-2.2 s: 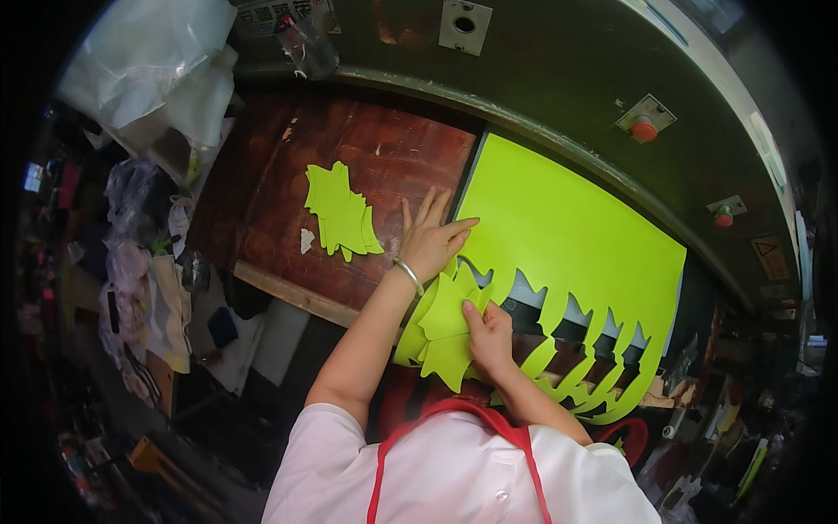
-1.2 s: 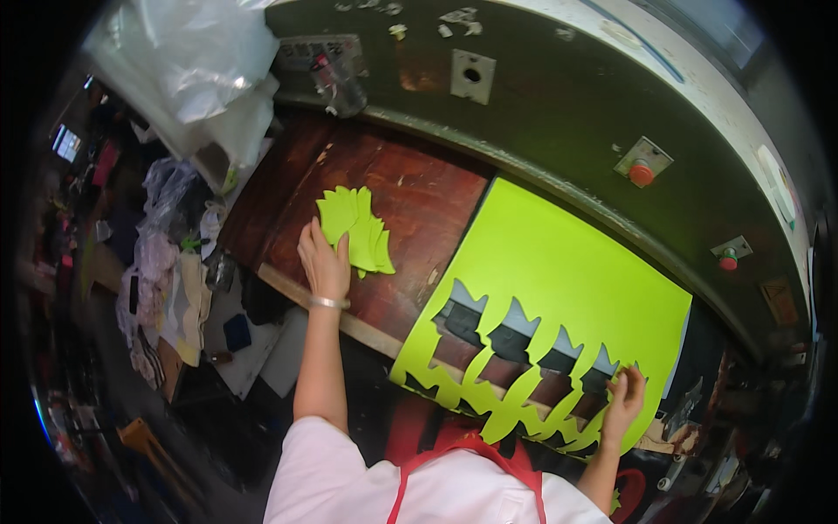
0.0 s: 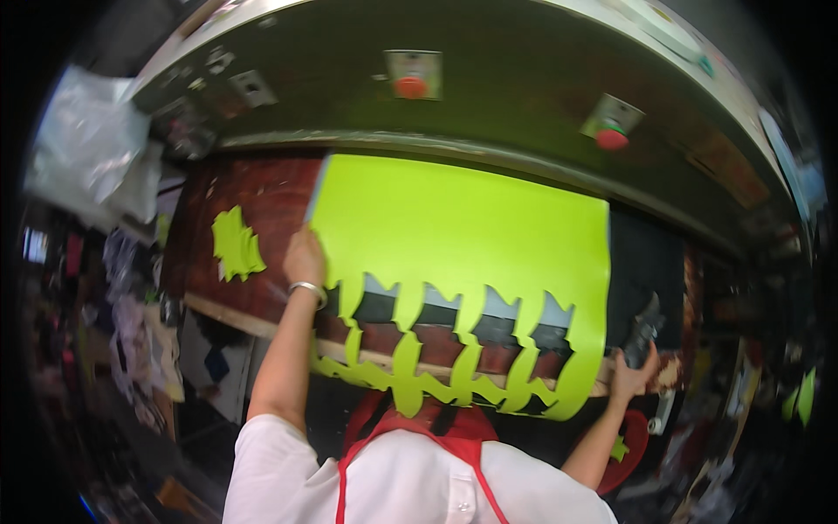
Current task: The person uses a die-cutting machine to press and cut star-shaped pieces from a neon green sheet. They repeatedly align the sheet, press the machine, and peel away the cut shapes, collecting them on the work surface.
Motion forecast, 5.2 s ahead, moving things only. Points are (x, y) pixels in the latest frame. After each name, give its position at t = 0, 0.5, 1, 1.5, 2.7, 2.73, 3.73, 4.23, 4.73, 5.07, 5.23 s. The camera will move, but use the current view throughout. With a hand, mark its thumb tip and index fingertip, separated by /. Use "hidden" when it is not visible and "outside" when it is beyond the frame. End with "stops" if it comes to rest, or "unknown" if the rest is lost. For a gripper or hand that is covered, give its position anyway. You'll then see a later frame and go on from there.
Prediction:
neon green sheet: (458, 262) (427, 249) (440, 251) (471, 283) (584, 254) (584, 254) (584, 254) (441, 286) (428, 275) (408, 285) (399, 282)
star-shaped metal cutting die: (642, 331) (418, 235) (336, 212) (336, 231) stops
red-brown sliding wooden board: (275, 236) (275, 236) (275, 236) (275, 236) (275, 236) (275, 236) (275, 236) (268, 277) (269, 260) (274, 262) (272, 267)
left hand: (310, 235)/(308, 227) (328, 238)/(320, 225) (330, 240)/(325, 222) (306, 228)/(306, 218) (354, 309)/(339, 307) (352, 309)/(338, 308) (347, 317)/(322, 303) (375, 354)/(373, 345) (317, 318)/(302, 296) (305, 314)/(293, 289) (300, 304)/(289, 279)
right hand: (622, 351)/(650, 341) (431, 293)/(464, 254) (356, 257)/(383, 211) (615, 378)/(610, 376) (762, 300)/(759, 297) (762, 298)/(760, 296) (740, 297)/(741, 293) (553, 330)/(580, 292) (542, 318)/(576, 290) (613, 270)/(651, 267) (625, 218)/(682, 232)

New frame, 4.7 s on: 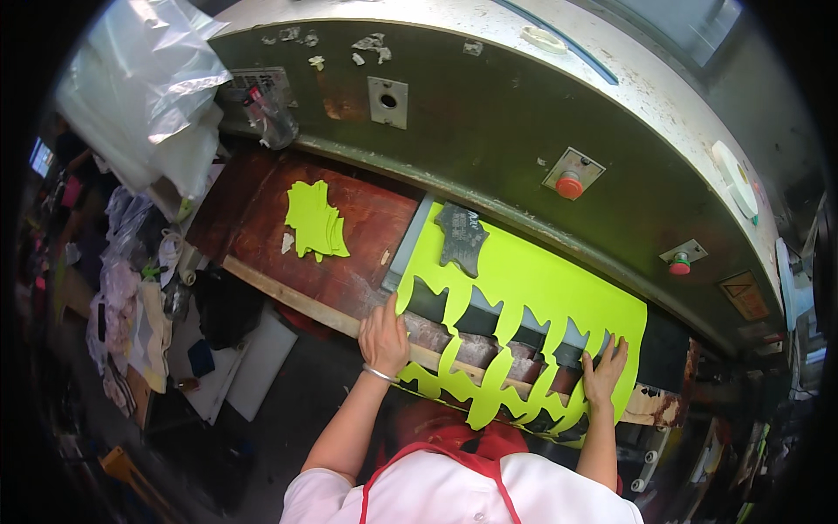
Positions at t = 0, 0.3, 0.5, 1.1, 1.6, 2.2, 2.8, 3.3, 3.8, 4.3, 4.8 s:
neon green sheet: (524, 301) (522, 305) (514, 301) (509, 328) (514, 322) (519, 343) (533, 352) (533, 352) (537, 301) (520, 275) (511, 324)
star-shaped metal cutting die: (461, 238) (461, 238) (461, 238) (461, 238) (461, 238) (463, 291) (492, 328) (498, 312) (517, 258) stops
red-brown sliding wooden board: (360, 249) (358, 248) (358, 248) (338, 244) (341, 249) (325, 272) (325, 272) (325, 272) (343, 245) (326, 247) (325, 260)
green star cutout: hidden hidden hidden hidden hidden (448, 315) (479, 326) (373, 310) (364, 299) (375, 271) (380, 275)
left hand: (401, 320)/(392, 294) (390, 313)/(385, 286) (387, 302)/(383, 274) (387, 285)/(386, 258) (356, 303)/(354, 279) (367, 326)/(372, 301) (474, 352)/(471, 328) (350, 331)/(356, 327) (348, 314)/(350, 306) (364, 274)/(364, 271) (368, 293)/(365, 291)
right hand: (586, 356)/(616, 336) (656, 322)/(679, 323) (677, 285)/(707, 300) (635, 384)/(641, 388) (570, 311)/(598, 295) (462, 332)/(503, 289) (486, 378)/(528, 331) (479, 345)/(524, 304) (593, 319)/(641, 314) (656, 297)/(701, 311) (635, 393)/(635, 399)

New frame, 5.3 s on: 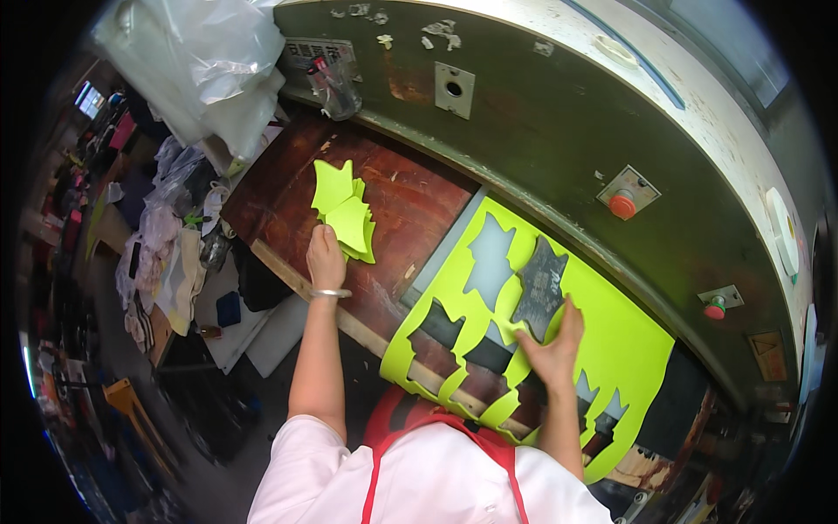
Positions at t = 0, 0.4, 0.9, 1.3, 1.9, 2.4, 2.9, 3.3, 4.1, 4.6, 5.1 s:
neon green sheet: (576, 308) (576, 308) (576, 308) (576, 308) (576, 308) (568, 309) (552, 330) (544, 312) (554, 290) stops
star-shaped metal cutting die: (540, 288) (527, 314) (633, 379) (585, 352) (566, 322) (573, 308) (578, 297) (581, 289) (573, 269) (648, 283) (614, 277)
red-brown sliding wooden board: (386, 229) (386, 229) (386, 229) (386, 229) (386, 229) (376, 228) (408, 212) (417, 203) (441, 181) stops
green star cutout: (340, 206) (326, 230) (326, 230) (326, 230) (326, 230) (326, 230) (326, 230) (326, 230) hidden hidden hidden
green star cutout: hidden hidden (605, 390) (555, 354) (411, 284) (394, 264) (396, 259) (402, 271) (311, 225) (316, 210) (316, 210)
green star cutout: hidden hidden hidden hidden hidden hidden hidden hidden hidden (640, 275) (608, 267)
left hand: (326, 228)/(325, 227) (419, 285)/(431, 274) (464, 309)/(468, 294) (560, 377)/(565, 350) (418, 300)/(428, 282) (412, 270)/(403, 256) (410, 259)/(405, 249) (404, 270)/(399, 263) (316, 228)/(323, 240) (428, 208)/(425, 193) (585, 315)/(571, 306)
right hand: (522, 336)/(570, 298) (504, 342)/(553, 311) (604, 411)/(634, 387) (563, 398)/(593, 365) (539, 352)/(591, 326) (680, 295)/(722, 325) (656, 404)/(658, 412) (655, 395)/(668, 397) (562, 287)/(591, 262) (648, 298)/(643, 282) (623, 302)/(607, 285)

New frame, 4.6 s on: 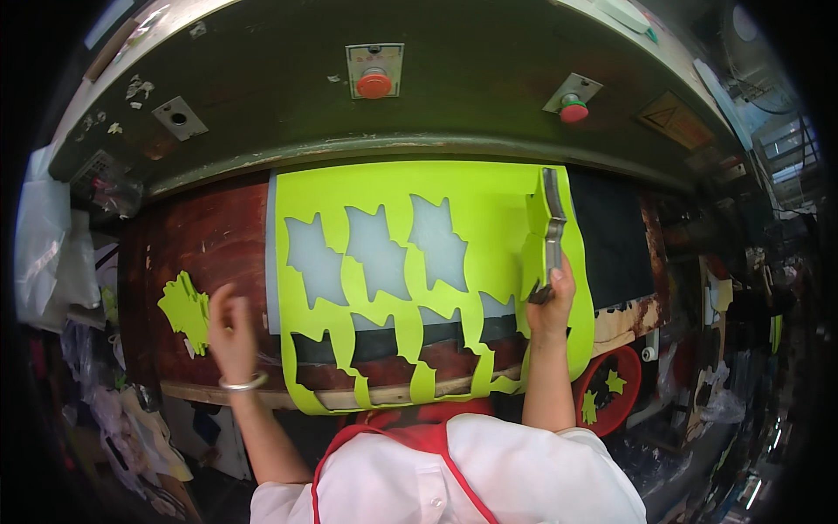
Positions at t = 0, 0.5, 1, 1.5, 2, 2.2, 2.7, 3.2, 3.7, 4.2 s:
neon green sheet: (439, 288) (439, 288) (439, 288) (434, 269) (405, 257) (418, 253) (421, 242) (405, 209) stops
star-shaped metal cutting die: (550, 233) (496, 262) (493, 222) (482, 166) (482, 166) (482, 166) (482, 166) (423, 148) (459, 129) (564, 153)
red-brown sliding wooden board: (229, 269) (229, 269) (229, 269) (223, 251) (204, 257) (208, 232) (220, 240) (214, 220) stops
green star cutout: (534, 240) (477, 264) (297, 275) (263, 287) (260, 246) (264, 241) (269, 266) (185, 257) (178, 267) (178, 267)
left hand: (242, 302)/(230, 285) (472, 331)/(450, 326) (297, 313)/(301, 304) (243, 311)/(249, 302) (245, 259)/(246, 261) (251, 255)/(250, 256) (251, 296)/(256, 296) (181, 273)/(191, 267) (312, 240)/(301, 216) (456, 217)/(458, 204)
right hand: (553, 270)/(543, 236) (517, 297)/(490, 270) (485, 261)/(514, 216) (492, 198)/(570, 164) (525, 145)/(593, 132) (568, 205)/(591, 206) (578, 242)/(602, 235) (464, 200)/(484, 156) (480, 183)/(502, 156) (539, 198)/(561, 170)

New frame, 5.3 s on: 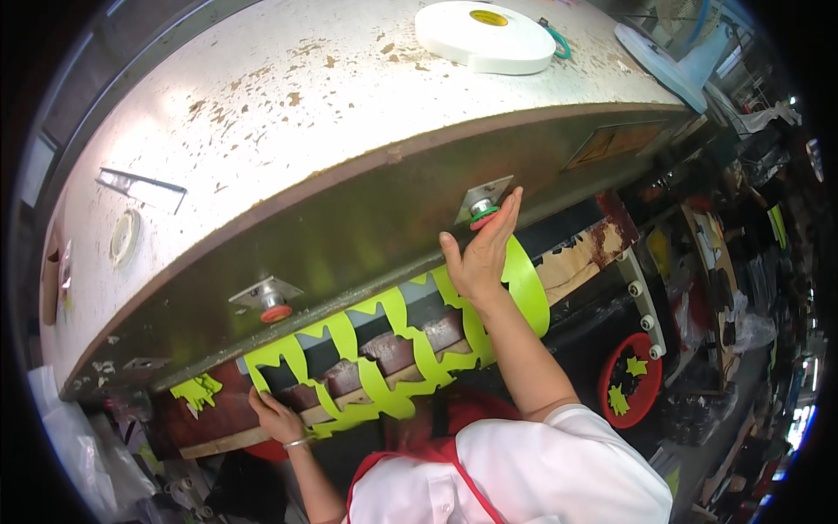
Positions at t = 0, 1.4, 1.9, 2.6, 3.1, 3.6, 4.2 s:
neon green sheet: (393, 334) (403, 274) (403, 274) (399, 290) (402, 295) (413, 302) (402, 281)
star-shaped metal cutting die: hidden (567, 241) (589, 283) stops
red-brown sliding wooden board: (223, 413) (248, 418) stops
green star cutout: hidden (513, 323) (513, 323) (513, 323) (507, 317) (449, 298) (493, 335)
left hand: (265, 393)/(255, 384) (316, 357)/(309, 347) (485, 340)/(487, 328) (563, 520)/(559, 514) (512, 313)/(507, 296) (389, 279)/(412, 269) (436, 291)/(424, 265)
right hand: (446, 235)/(512, 196) (586, 268)/(574, 226) (585, 304)/(614, 291) (550, 313)/(539, 315) (547, 330)/(516, 325) (513, 344)/(517, 330) (486, 302)/(485, 297)

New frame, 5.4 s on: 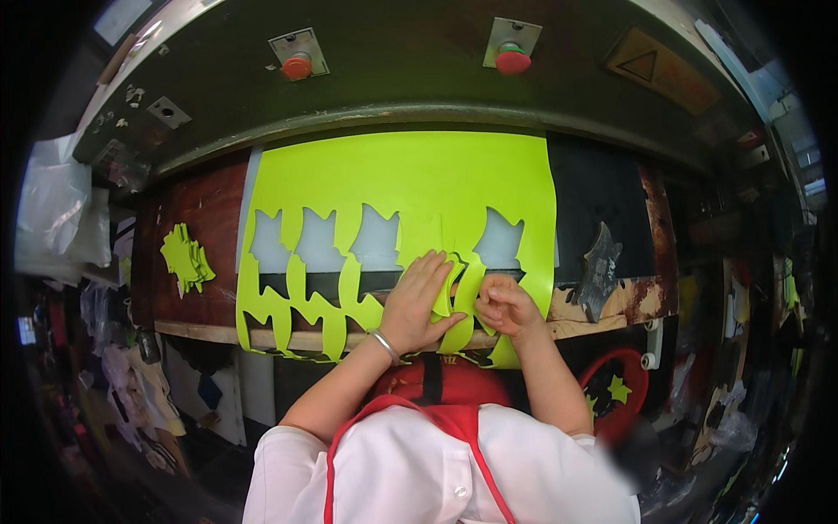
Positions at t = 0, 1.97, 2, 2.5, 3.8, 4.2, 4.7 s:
neon green sheet: (406, 229) (406, 229) (406, 229) (406, 229) (406, 229) (406, 229) (394, 192)
star-shaped metal cutting die: (597, 271) (597, 271) (597, 271) (597, 271) (302, 172) (300, 183) (314, 146)
red-brown sliding wooden board: (209, 249) (209, 249) (209, 249) (209, 249) (198, 219) (200, 217) (211, 175)
green star cutout: (469, 288) (472, 297) (452, 276) (320, 259) hidden hidden hidden
left hand: (460, 312)/(451, 262) (392, 227)/(404, 214) (400, 239)/(416, 230) (300, 249)/(304, 239) (267, 319)/(267, 325) (263, 322)/(266, 328) (253, 250)/(256, 257)
right hand: (492, 289)/(488, 297) (477, 276)/(488, 272) (459, 259)/(471, 254) (592, 289)/(613, 282) (297, 201)/(316, 157) (293, 219)/(297, 180) (457, 65)/(511, 60)

